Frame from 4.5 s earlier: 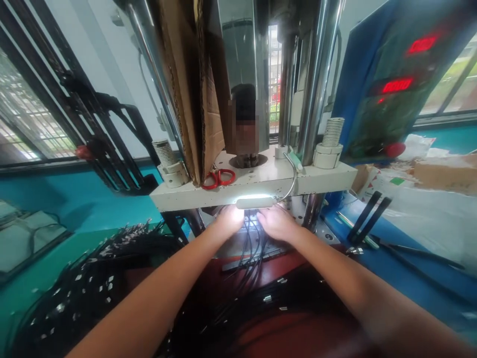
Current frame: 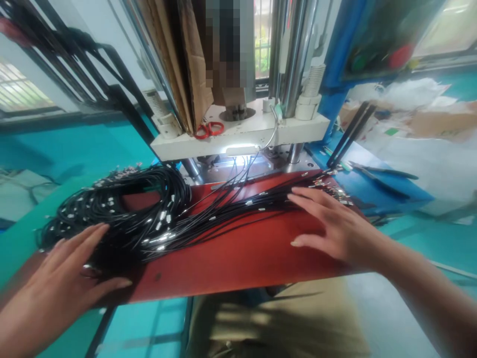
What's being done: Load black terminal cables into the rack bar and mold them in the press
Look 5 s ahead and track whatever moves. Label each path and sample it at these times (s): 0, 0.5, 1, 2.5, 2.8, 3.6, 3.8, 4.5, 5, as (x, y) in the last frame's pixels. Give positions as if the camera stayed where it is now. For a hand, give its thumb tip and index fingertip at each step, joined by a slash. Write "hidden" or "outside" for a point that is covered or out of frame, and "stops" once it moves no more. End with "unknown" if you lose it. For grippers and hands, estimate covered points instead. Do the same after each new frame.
small bunch of black terminal cables: (236, 180) (236, 180) (228, 183) (203, 165) stops
small bunch of black terminal cables: hidden hidden hidden hidden (240, 200) (240, 194) (241, 194) (231, 187) (227, 186)
long thick bundle of black cables: (238, 209) (227, 211) (218, 213) (230, 209) stops
left hand: (121, 269)/(101, 225) (133, 239)/(119, 220) (124, 283)/(134, 251) (219, 206)/(216, 213) (223, 212)/(224, 205) (219, 204)/(219, 205) (220, 205)/(219, 208) (219, 198)/(218, 208) (219, 199)/(217, 210)
right hand: (301, 239)/(292, 200) (287, 207)/(282, 190) (237, 168)/(236, 173) (253, 205)/(258, 207) (264, 195)/(259, 194) (261, 200)/(260, 194) (261, 196)/(263, 193) (245, 187)/(249, 188) (242, 178)/(255, 187)

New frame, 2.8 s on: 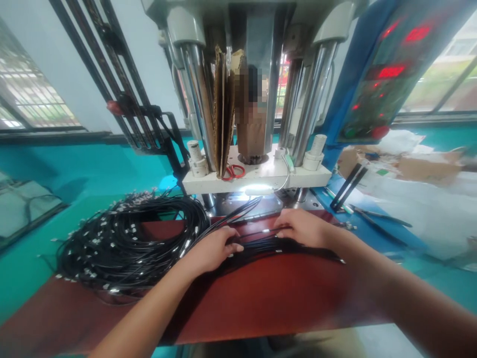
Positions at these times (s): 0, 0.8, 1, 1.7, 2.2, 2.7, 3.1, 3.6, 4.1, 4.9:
small bunch of black terminal cables: (257, 236) (257, 230) (258, 230) (251, 223) (248, 223) (249, 222) (251, 228) (251, 235) (245, 226) (289, 244)
left hand: (242, 247)/(241, 239) (239, 239)/(238, 239) (240, 240)/(237, 242) (241, 234)/(237, 242) (241, 235)/(236, 245) (241, 240)/(240, 236) (240, 245)/(242, 240) (242, 249)/(243, 244) (238, 235)/(239, 236) (256, 290)/(266, 267)
right hand: (279, 233)/(274, 231) (276, 237)/(274, 231) (276, 234)/(277, 231) (264, 225)/(266, 225) (262, 217)/(272, 225) (264, 228)/(269, 232) (267, 246)/(269, 241) (268, 243)/(271, 241) (258, 244)/(258, 228) (337, 207)/(333, 215)

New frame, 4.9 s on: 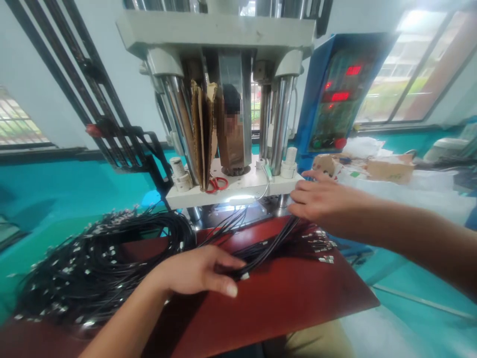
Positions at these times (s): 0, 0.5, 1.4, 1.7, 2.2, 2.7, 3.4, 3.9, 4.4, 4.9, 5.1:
gray metal rack bar: (244, 227) (244, 227) (244, 227) (244, 227) (244, 227) (249, 227) (281, 251) (279, 248) (276, 249) (292, 256) (290, 254)
small bunch of black terminal cables: (268, 249) (244, 197) (266, 211) (266, 254) (282, 264) (259, 282) (260, 292) (266, 292) (267, 290) (259, 283) (264, 286)
left hand: (239, 297)/(250, 274) (251, 216)/(257, 203) (261, 230)/(267, 230) (279, 276)/(283, 283) (291, 264)/(288, 259) (267, 273)/(264, 266) (281, 281)/(275, 286) (288, 287)/(288, 299) (292, 287)/(287, 298) (271, 262)/(272, 261) (278, 270)/(278, 266)
right hand: (307, 211)/(305, 219) (313, 157)/(310, 131) (264, 191)/(264, 197) (261, 254)/(259, 254) (266, 237)/(261, 237) (258, 225)/(259, 224) (295, 257)/(281, 253) (292, 261)/(281, 253) (291, 266)/(280, 257) (304, 260)/(293, 256) (303, 262)/(291, 258)

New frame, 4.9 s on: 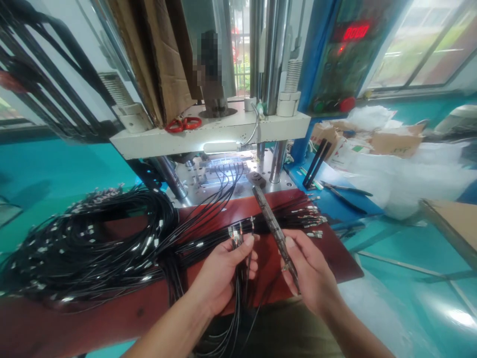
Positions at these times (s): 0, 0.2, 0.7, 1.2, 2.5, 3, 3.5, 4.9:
small bunch of black terminal cables: (239, 261) (244, 263) (248, 267) (252, 271) (251, 270) (244, 269) (251, 268) (247, 267)
left hand: (253, 239)/(256, 238) (259, 248)/(261, 243) (265, 249)/(262, 252) (273, 263)/(269, 267) (257, 260)/(262, 245) (259, 251)/(257, 247) (271, 256)/(264, 259) (259, 254)/(256, 251)
right hand: (288, 237)/(278, 232) (286, 239)/(276, 234) (283, 240)/(273, 238) stops

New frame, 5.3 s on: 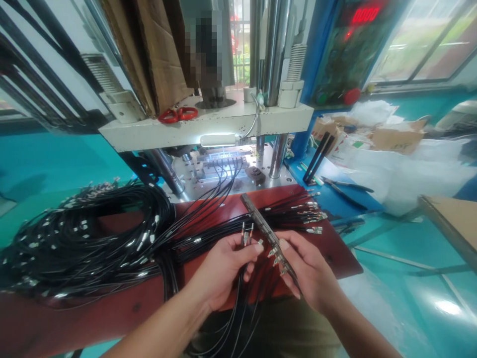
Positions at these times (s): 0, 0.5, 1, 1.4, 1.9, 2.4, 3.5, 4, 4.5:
small bunch of black terminal cables: (244, 265) (246, 264) (238, 266) (242, 272) (246, 273) stops
left hand: (263, 247)/(258, 251) (268, 248)/(263, 251) (254, 236)/(256, 239) (246, 225)/(251, 233) (258, 237)/(254, 248) (256, 235)/(252, 247) (235, 223)/(241, 230) (253, 233)/(246, 239) (253, 232)/(246, 238)
right hand: (281, 240)/(270, 237) (278, 243)/(267, 239) (280, 240)/(270, 236) (280, 240)/(269, 236) (277, 243)/(267, 239) (276, 244)/(266, 239) (277, 242)/(267, 240) (276, 245)/(265, 241) (274, 248)/(265, 242)

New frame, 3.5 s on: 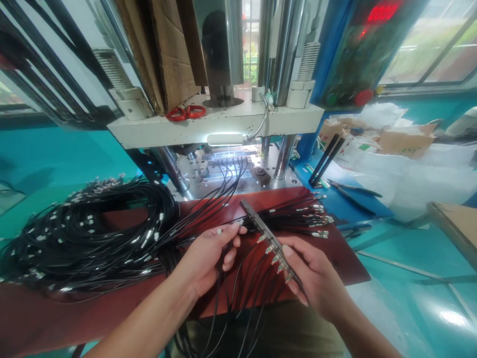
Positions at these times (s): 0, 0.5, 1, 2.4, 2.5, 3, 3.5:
gray metal rack bar: (271, 243) (269, 243) (268, 245) (272, 252) stops
left hand: (240, 223)/(246, 231) (258, 234)/(250, 240) (258, 234)/(251, 239) (253, 241)/(252, 248) (253, 242)/(252, 249) stops
right hand: (283, 245)/(272, 242) (282, 248)/(270, 243) (280, 251)/(269, 244) (283, 256)/(272, 252) stops

